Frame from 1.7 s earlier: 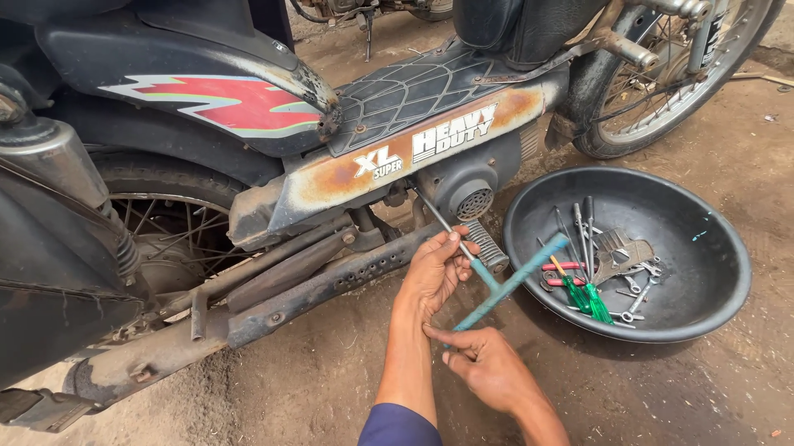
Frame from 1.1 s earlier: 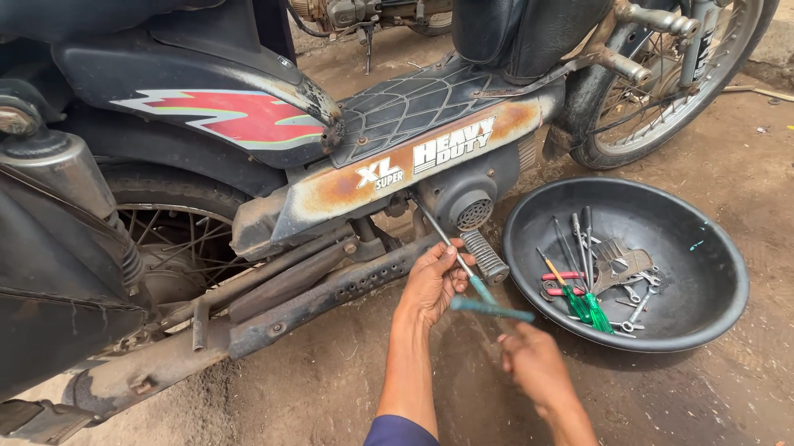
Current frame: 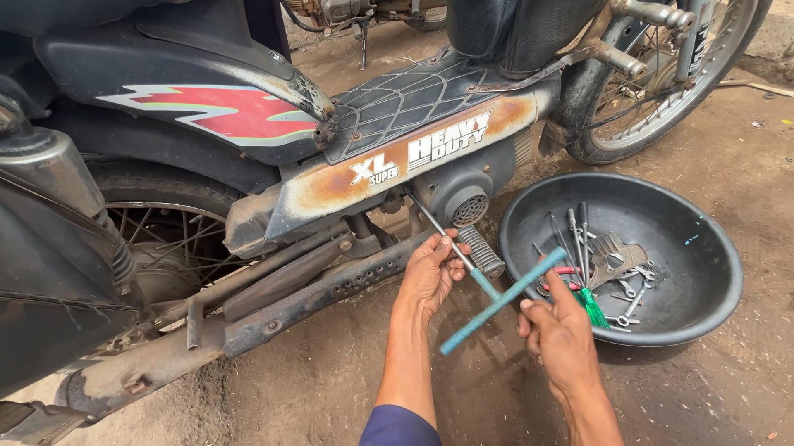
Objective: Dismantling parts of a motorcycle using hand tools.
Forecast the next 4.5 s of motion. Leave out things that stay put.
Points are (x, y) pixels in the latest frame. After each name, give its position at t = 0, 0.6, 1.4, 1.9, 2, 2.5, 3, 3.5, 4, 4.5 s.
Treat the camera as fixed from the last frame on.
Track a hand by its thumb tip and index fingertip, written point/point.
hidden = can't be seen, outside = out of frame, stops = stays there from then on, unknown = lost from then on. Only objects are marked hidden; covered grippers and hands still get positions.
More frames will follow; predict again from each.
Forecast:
teal T-handle socket wrench: (475, 273) (468, 264) (483, 272) (485, 265) (487, 266) (489, 271) (624, 269) (656, 304) (630, 262) (630, 262)
long green-handled screwdriver: (574, 268) (574, 268) (574, 268) (574, 268) (574, 268) (574, 268) (574, 268) (574, 268) (574, 268) (596, 269)
left hand: (446, 237)/(457, 234) (444, 236)/(455, 231) (446, 236)/(457, 232) (445, 232)/(456, 228) (445, 231)/(456, 228) (450, 238)/(460, 235) (491, 235)/(493, 239) (407, 243)/(411, 241) (442, 283)/(448, 279) (432, 291)/(438, 288)
right hand: (522, 309)/(532, 268) (488, 334)/(478, 283) (486, 334)/(485, 314) (465, 361)/(464, 339) (494, 336)/(512, 307) (509, 335)/(509, 321) (672, 291)/(648, 290) (699, 308)/(696, 321) (583, 289)/(587, 288) (611, 286)/(619, 283)

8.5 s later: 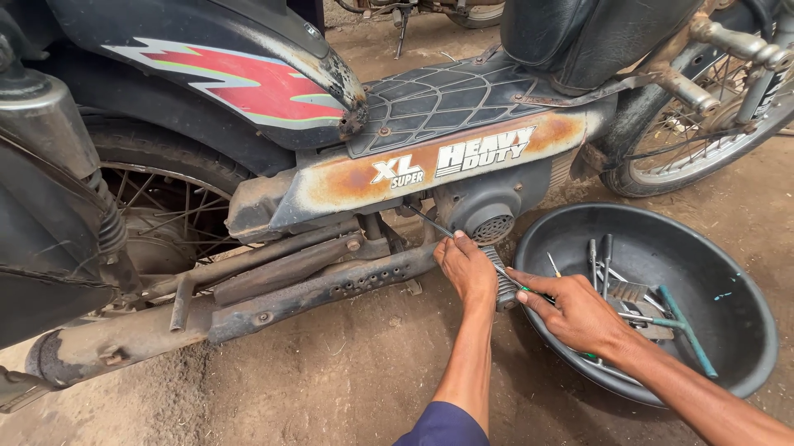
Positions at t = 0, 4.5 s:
long green-handled screwdriver: (502, 274) (676, 388)
left hand: (457, 231)/(473, 244) (376, 280)/(377, 267)
right hand: (517, 295)/(505, 267) (694, 430)/(700, 400)

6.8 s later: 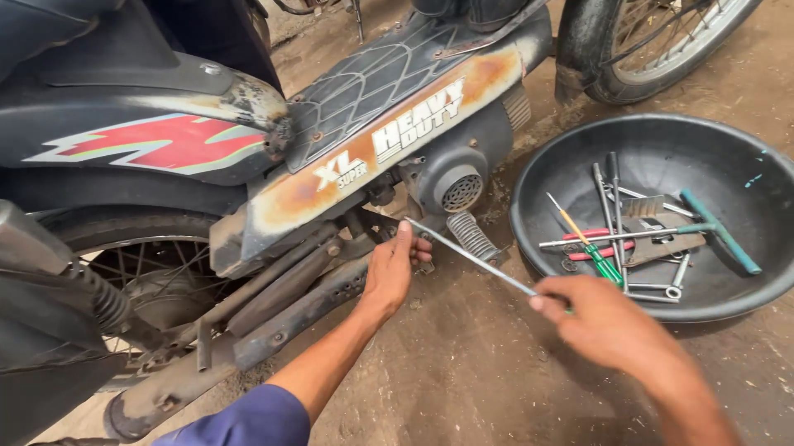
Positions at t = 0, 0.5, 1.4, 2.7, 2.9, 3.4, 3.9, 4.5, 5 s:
long green-handled screwdriver: (509, 280) (462, 258) (481, 212) (493, 235) (502, 238) (489, 234) (507, 241) (671, 278) (644, 242)
left hand: (414, 232)/(420, 251) (397, 216)/(408, 230) (404, 205)/(411, 217) (399, 208)/(394, 220) (395, 213)/(370, 202) (383, 215)/(366, 214) (378, 210)/(352, 200) (282, 239)/(309, 196) (266, 194)/(304, 186)
right hand: (531, 306)/(535, 300) (497, 302)/(487, 261) (499, 227)/(487, 205) (514, 246)/(516, 227) (531, 253)/(539, 246) (519, 248)/(524, 243) (554, 264)/(551, 246) (694, 298)/(694, 283) (418, 247)/(419, 237)

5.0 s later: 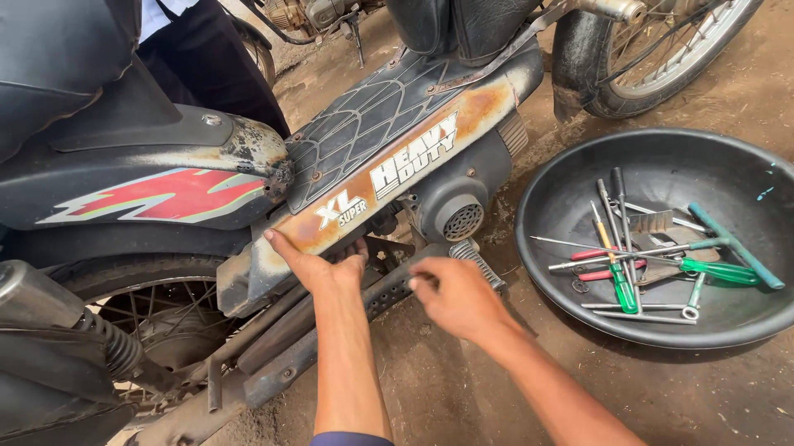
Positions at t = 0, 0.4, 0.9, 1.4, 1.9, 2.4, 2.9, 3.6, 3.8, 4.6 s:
short black rubber hose: hidden hidden hidden hidden hidden hidden hidden (360, 262) (416, 267) hidden
left hand: (261, 234)/(300, 221) (241, 244)/(283, 242) (240, 243)/(284, 244) (239, 243)/(282, 250) (241, 240)/(286, 251) (245, 246)/(289, 258) (240, 248)/(287, 254) (241, 247)/(291, 261) (241, 249)/(288, 265) (355, 320)/(341, 321)
right hand: (414, 280)/(415, 268) (355, 258)/(364, 239) (342, 261)/(349, 240) (357, 254)/(357, 247) (359, 253)/(371, 249) (361, 260)/(366, 262) (363, 268)/(370, 265) (355, 275)/(374, 277) (416, 284)/(429, 281) (485, 270)/(509, 218)

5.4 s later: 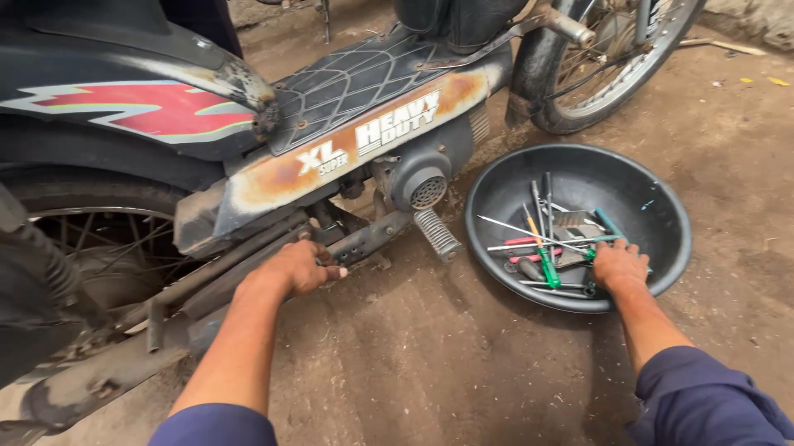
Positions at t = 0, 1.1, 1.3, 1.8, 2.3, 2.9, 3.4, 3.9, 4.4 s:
long green-handled screwdriver: (566, 245) (425, 250) (426, 247) (424, 243) (425, 242) (423, 242) (424, 243) (424, 246) (432, 239)
left hand: (341, 279)/(328, 267) (398, 217)/(419, 216) (394, 214)/(418, 214) (395, 212)/(419, 212) (394, 209)/(420, 208) (391, 210)/(417, 208) (401, 205)/(409, 214) (381, 201)/(377, 195) (379, 196)/(362, 178)
right hand: (594, 265)/(598, 251) (435, 286)/(435, 259) (438, 283)/(439, 253) (439, 280)/(440, 254) (440, 281)/(442, 254) (438, 281)/(438, 256) (430, 280)/(440, 242) (445, 278)/(459, 257) (462, 272)/(477, 250)

